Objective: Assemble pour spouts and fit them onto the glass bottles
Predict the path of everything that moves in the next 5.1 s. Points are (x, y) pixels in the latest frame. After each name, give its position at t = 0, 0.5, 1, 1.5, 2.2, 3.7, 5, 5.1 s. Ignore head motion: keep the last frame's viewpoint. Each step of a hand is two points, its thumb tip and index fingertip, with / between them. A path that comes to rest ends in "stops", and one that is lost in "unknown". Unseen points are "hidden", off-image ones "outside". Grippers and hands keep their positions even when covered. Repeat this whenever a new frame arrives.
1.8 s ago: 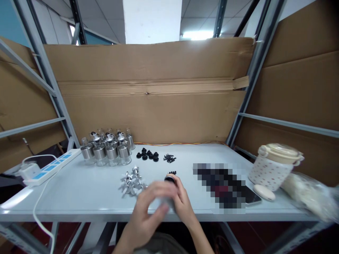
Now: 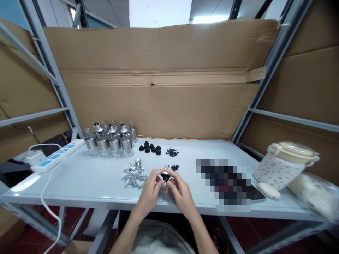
left hand: (162, 179)/(166, 172) (162, 178)/(163, 176) (160, 177)/(161, 176) (161, 178)/(163, 176) (163, 179)/(165, 185) (164, 177)/(164, 186) (166, 181)/(164, 181) (167, 181)/(165, 181)
right hand: (168, 181)/(163, 172) (168, 179)/(162, 171) (166, 182)/(169, 178) (167, 179)/(167, 176) (170, 180)/(167, 178) (169, 177)/(169, 180) (170, 181)/(164, 176) (170, 181)/(164, 175)

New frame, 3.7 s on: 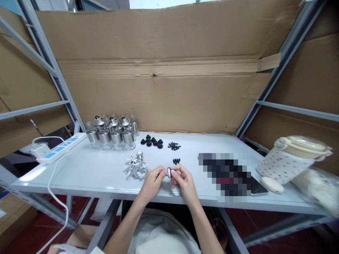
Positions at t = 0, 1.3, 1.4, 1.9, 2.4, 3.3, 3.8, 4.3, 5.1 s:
left hand: (166, 170)/(165, 179) (168, 174)/(166, 174) (168, 174)/(167, 174) (177, 180)/(176, 173) (149, 148)/(149, 144) (153, 145)/(153, 142) (171, 147)/(172, 144) (173, 147)/(171, 145) (171, 142)/(173, 144)
right hand: (171, 170)/(171, 172) (172, 174)/(166, 169) (172, 174)/(166, 168) (177, 167)/(176, 168) (176, 168)/(174, 161) (175, 168)/(173, 163) stops

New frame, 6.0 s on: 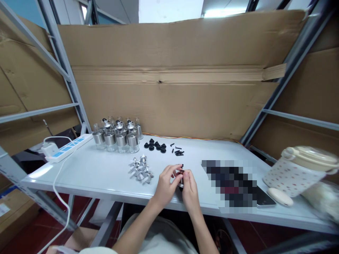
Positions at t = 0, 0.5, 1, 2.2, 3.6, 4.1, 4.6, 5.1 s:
silver pour spout with black stopper: (181, 182) (181, 185) (178, 182) (173, 184) (172, 185) (177, 180) stops
small black spout cap: (181, 171) (189, 172) (187, 171) (176, 174) (173, 174) (177, 168) (174, 167) (173, 167)
left hand: (180, 174)/(183, 169) (183, 180)/(186, 176) (177, 175)/(176, 170) (177, 176)/(176, 176) (173, 172)/(170, 173) (165, 168)/(169, 165) (107, 123)/(101, 119) (107, 124)/(107, 121)
right hand: (185, 171)/(179, 176) (189, 173)/(183, 178) (191, 172)/(183, 171) (178, 175)/(174, 174) (166, 186)/(173, 178) (172, 181)/(179, 172) stops

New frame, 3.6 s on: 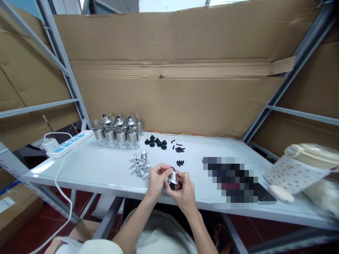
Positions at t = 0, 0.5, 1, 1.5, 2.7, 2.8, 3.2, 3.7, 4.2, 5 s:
silver pour spout with black stopper: (173, 181) (178, 176) (177, 175) (176, 175) (178, 174) (178, 174) (187, 167) (195, 160) (177, 148) (176, 149)
small black spout cap: (174, 170) (177, 165) (175, 164) (174, 164) (176, 163) (177, 163) (187, 158) (198, 151) (178, 137) (178, 138)
glass bottle with steel sleeve: (99, 133) (99, 133) (98, 133) (98, 132) (96, 131) (109, 137) (171, 168) (174, 173) stops
left hand: (174, 169)/(171, 170) (166, 165)/(170, 162) (107, 119)/(101, 115) (108, 120)/(107, 117) (78, 114)/(74, 112) unknown
right hand: (167, 182)/(174, 175) (173, 178)/(179, 168) (173, 177)/(179, 167) (172, 177)/(178, 166) (173, 176)/(179, 166) (174, 175)/(180, 165) (183, 171)/(190, 161) (190, 162)/(191, 156) (175, 152)/(170, 147) (173, 157)/(172, 146)

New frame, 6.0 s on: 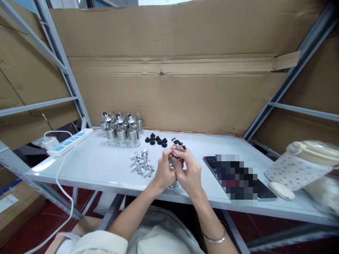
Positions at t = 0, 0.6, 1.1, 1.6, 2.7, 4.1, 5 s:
silver pour spout with black stopper: (177, 152) (178, 153) (178, 152) (128, 122) (96, 119) stops
small black spout cap: (176, 143) (177, 143) (177, 143) (122, 110) (93, 114) stops
glass bottle with steel sleeve: (173, 174) (173, 174) (174, 174) (139, 144) (101, 133) stops
left hand: (181, 161)/(175, 149) (179, 161)/(175, 149) (180, 161)/(175, 150) (140, 129)/(122, 120) (101, 124)/(93, 117) (132, 170)/(133, 174) (150, 167)/(149, 174)
right hand: (175, 157)/(171, 153) (178, 161)/(174, 152) (180, 165)/(180, 152) (187, 167)/(189, 157) (167, 172)/(166, 168) (162, 174)/(161, 171) (156, 173)/(154, 173)

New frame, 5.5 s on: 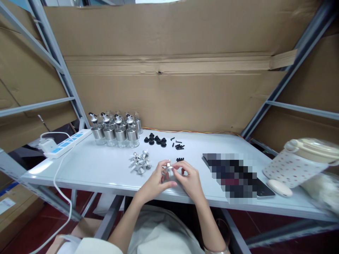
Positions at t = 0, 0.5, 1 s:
left hand: (175, 181)/(170, 164) (173, 181)/(170, 176) (171, 178)/(171, 177)
right hand: (174, 169)/(172, 169) (171, 175)/(170, 175) (183, 166)/(181, 159)

